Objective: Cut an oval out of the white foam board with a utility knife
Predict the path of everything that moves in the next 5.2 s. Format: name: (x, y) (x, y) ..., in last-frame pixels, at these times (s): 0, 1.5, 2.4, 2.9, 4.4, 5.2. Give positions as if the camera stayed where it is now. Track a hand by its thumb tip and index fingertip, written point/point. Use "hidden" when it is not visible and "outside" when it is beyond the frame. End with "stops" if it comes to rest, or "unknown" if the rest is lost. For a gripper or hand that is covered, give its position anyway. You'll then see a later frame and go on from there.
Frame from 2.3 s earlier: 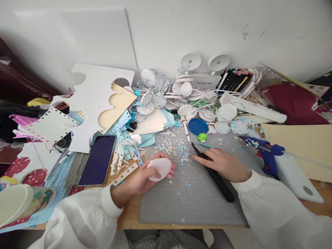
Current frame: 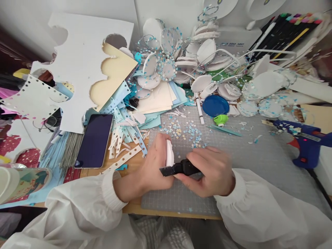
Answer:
white foam oval: (169, 155) (171, 157) (172, 160) (172, 160) (173, 162) (172, 164)
black utility knife: (184, 167) (185, 171) (186, 165) (185, 168) (187, 165) (190, 163)
left hand: (177, 168)/(174, 148) (183, 174)/(185, 143) (181, 171)/(188, 150) (180, 174)/(187, 149) (181, 173)/(190, 151) (178, 173)/(189, 151)
right hand: (176, 172)/(191, 169) (178, 176)/(191, 170) (179, 169)/(191, 165) (177, 171)/(190, 167) (180, 169)/(192, 165) (183, 167)/(194, 164)

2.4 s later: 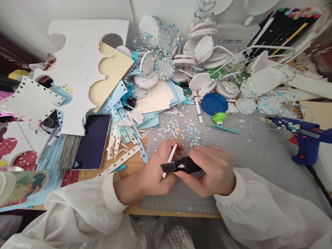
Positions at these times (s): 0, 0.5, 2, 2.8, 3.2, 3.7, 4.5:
white foam oval: (170, 160) (170, 160) (171, 162) (170, 164) (169, 165) (169, 164) (171, 167)
black utility knife: (185, 165) (183, 167) (186, 165) (188, 163) (191, 160) (190, 161) (199, 178)
left hand: (179, 171)/(185, 150) (178, 173)/(185, 149) (179, 173)/(188, 150) (177, 173)/(187, 150) (175, 172)/(186, 149) (175, 170)/(188, 149) (173, 157)/(186, 169)
right hand: (177, 169)/(189, 164) (175, 171)/(188, 167) (178, 168)/(190, 165) (181, 167)/(192, 163) (183, 165)/(194, 162) (183, 166)/(193, 163) (195, 155)/(191, 157)

